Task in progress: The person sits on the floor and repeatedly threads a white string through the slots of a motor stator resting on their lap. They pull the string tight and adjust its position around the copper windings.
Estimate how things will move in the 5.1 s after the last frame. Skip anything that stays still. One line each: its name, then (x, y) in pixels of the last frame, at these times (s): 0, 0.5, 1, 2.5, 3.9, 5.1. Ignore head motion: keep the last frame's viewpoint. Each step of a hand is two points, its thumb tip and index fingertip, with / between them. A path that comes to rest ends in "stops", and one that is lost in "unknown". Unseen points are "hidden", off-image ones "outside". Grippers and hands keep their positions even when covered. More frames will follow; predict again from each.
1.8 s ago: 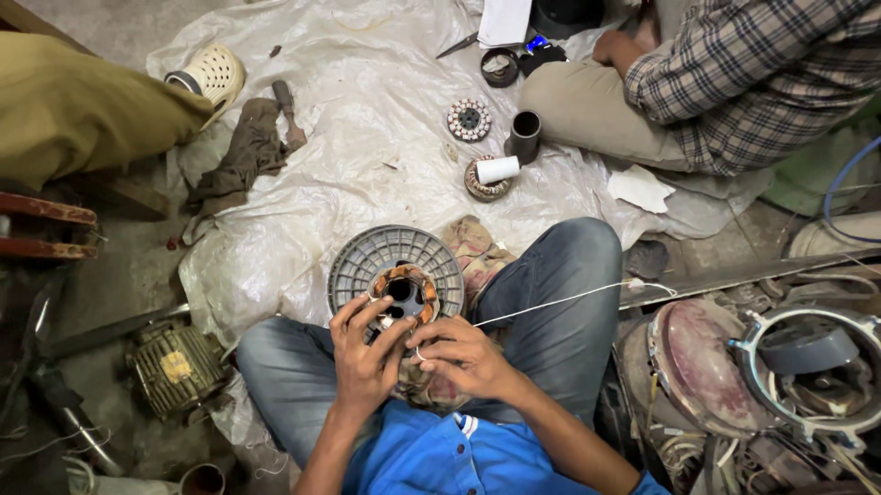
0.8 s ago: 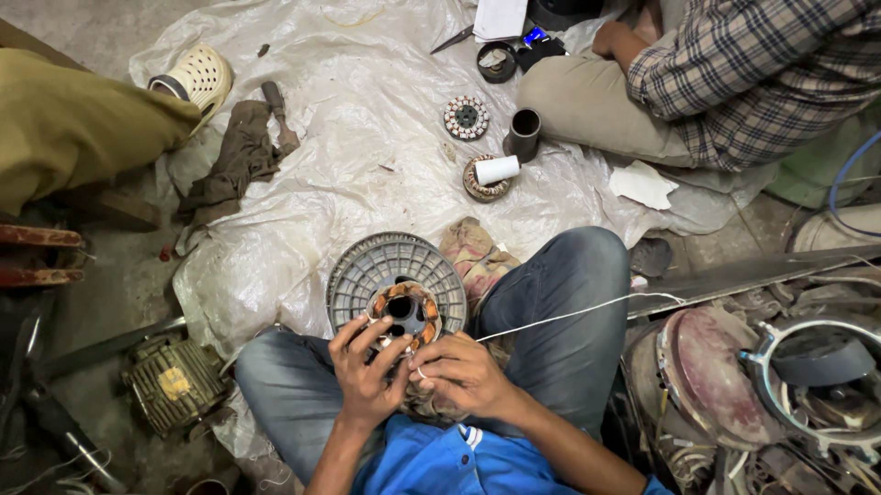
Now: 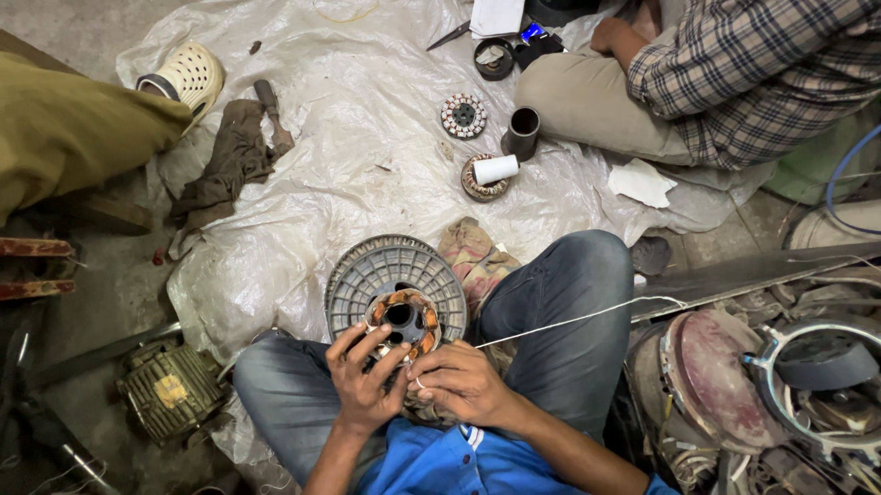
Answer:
white string: (540, 329) (539, 331) (541, 336) (578, 383) (413, 377) (406, 368)
thin wire needle: (672, 300) (672, 300) (672, 300) hidden (437, 372) (427, 298)
left hand: (409, 362)/(405, 347) (408, 361)/(403, 348) (409, 363)/(404, 348) (463, 433)/(461, 409) (422, 396)/(419, 391) (406, 379)/(398, 385)

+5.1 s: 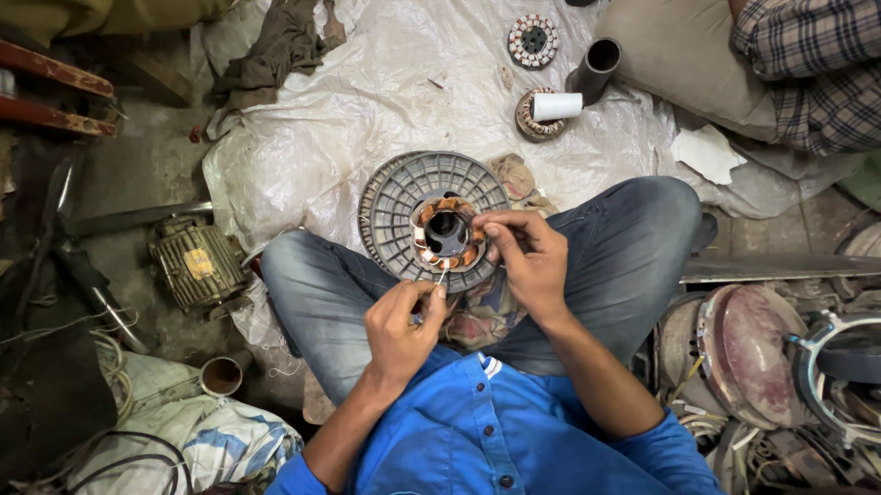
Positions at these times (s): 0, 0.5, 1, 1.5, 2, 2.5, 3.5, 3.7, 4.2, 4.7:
white string: (442, 278) (442, 279) (442, 279) (442, 279) (442, 273) (423, 329) (406, 319) (503, 279) (443, 289) (457, 236)
left hand: (440, 288)/(432, 292) (439, 290)/(432, 293) (439, 290)/(432, 294) (440, 290)/(434, 293) (447, 290)/(455, 273) (479, 341)/(487, 331) (453, 378)/(470, 372) (412, 318)/(438, 324) (433, 313)/(456, 323) (428, 208)/(420, 182)
right hand: (491, 229)/(488, 224) (480, 235)/(475, 231) (487, 228)/(484, 224) (471, 232)/(468, 226) (458, 259)/(453, 239) (438, 441)/(407, 434) (537, 341)/(525, 327) (716, 299)/(698, 284) (472, 313)/(469, 287) (464, 286)/(464, 278)

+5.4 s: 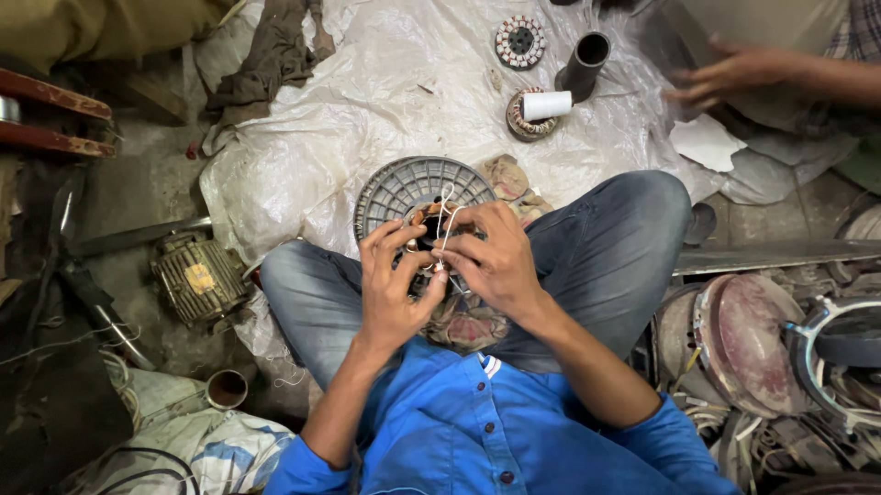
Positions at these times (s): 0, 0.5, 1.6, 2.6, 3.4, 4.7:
white string: (446, 227) (447, 215) (535, 245) (453, 303) (442, 282) (597, 294)
left hand: (440, 272)/(433, 258) (441, 276)/(442, 262) (431, 278)/(432, 263) (434, 277)/(440, 255) (429, 277)/(437, 258) (445, 329)/(446, 313)
right hand: (444, 255)/(449, 244) (447, 247)/(455, 233) (551, 274)/(564, 250) (465, 335)/(465, 323) (439, 343)/(446, 345) outside/(879, 210)

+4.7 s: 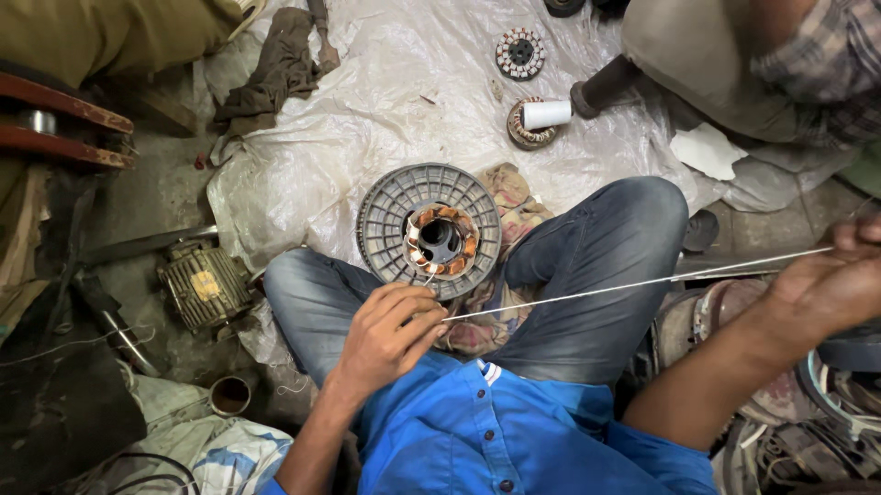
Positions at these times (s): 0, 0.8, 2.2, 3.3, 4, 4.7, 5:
white string: (592, 293) (430, 274) stops
thin wire needle: hidden (495, 271) (457, 289) (460, 240) (458, 238) (450, 241) (447, 243)
left hand: (441, 329)/(441, 314) (418, 293)/(420, 284) (437, 302)/(441, 286) (426, 280)/(418, 275) (425, 280)/(418, 282) (432, 276)/(421, 255) (429, 273)/(420, 257)
right hand: outside/(875, 205) (509, 281)/(514, 267) (477, 298)/(476, 286) (479, 242)/(483, 236) (475, 237)/(482, 236) (456, 242)/(455, 231) (461, 233)/(460, 227)

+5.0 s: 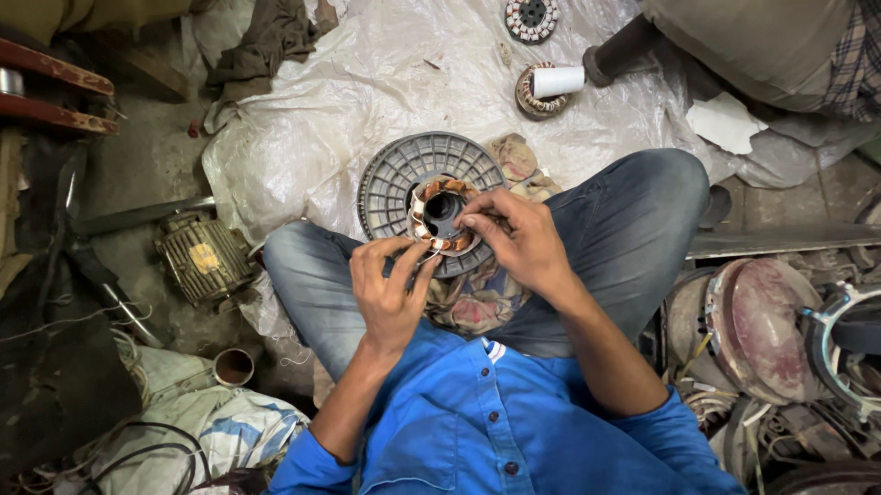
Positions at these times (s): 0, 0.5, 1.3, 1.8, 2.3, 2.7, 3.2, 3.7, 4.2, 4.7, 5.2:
white string: (431, 256) (435, 247) (465, 300) (428, 314) (476, 250) (437, 258) (453, 215) (455, 205) (467, 233) (594, 219) (597, 233)
left hand: (434, 258)/(424, 242) (438, 261)/(433, 245) (449, 302)/(444, 288) (459, 367)/(462, 361) (414, 299)/(435, 301) (420, 270)/(436, 260) (442, 262)/(442, 241) (449, 268)/(448, 246) (447, 265)/(446, 242) (443, 264)/(454, 243) (438, 266)/(444, 242)
right hand: (468, 217)/(467, 211) (463, 214)/(461, 208) (454, 345)/(452, 326) (496, 316)/(475, 304) (645, 219)/(671, 203) (454, 281)/(453, 263) (460, 248)/(464, 239) (462, 236)/(467, 223) (484, 283)/(487, 275) (708, 246)/(734, 228) (456, 299)/(458, 281)

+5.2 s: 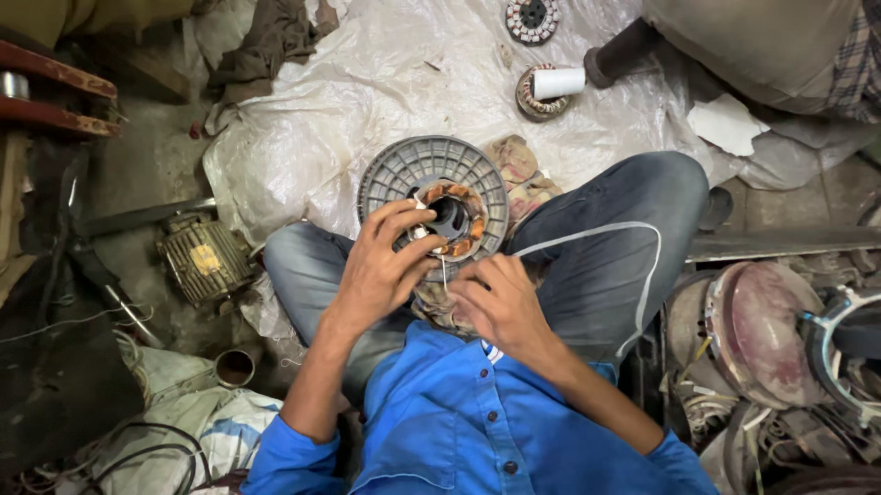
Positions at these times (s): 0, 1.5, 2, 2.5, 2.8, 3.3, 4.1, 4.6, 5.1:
white string: (592, 232) (598, 280) (436, 266) (437, 264) (435, 256) (435, 258) (430, 254) stops
thin wire needle: hidden hidden hidden (457, 277) (454, 275) (462, 233) (457, 235) stops
left hand: (433, 265)/(439, 241) (450, 325)/(450, 312) (448, 300)/(442, 280) (445, 308)/(449, 298) (437, 282)/(439, 272) (441, 270)/(420, 262) (429, 262)/(422, 259) stops
right hand: (451, 299)/(453, 280) (862, 235)/(858, 219) (469, 293)/(464, 279) (471, 282)/(470, 270) (475, 284)/(472, 269) (485, 237)/(486, 233) (482, 227)/(483, 224) (481, 220)/(482, 218) (472, 226)/(471, 222)

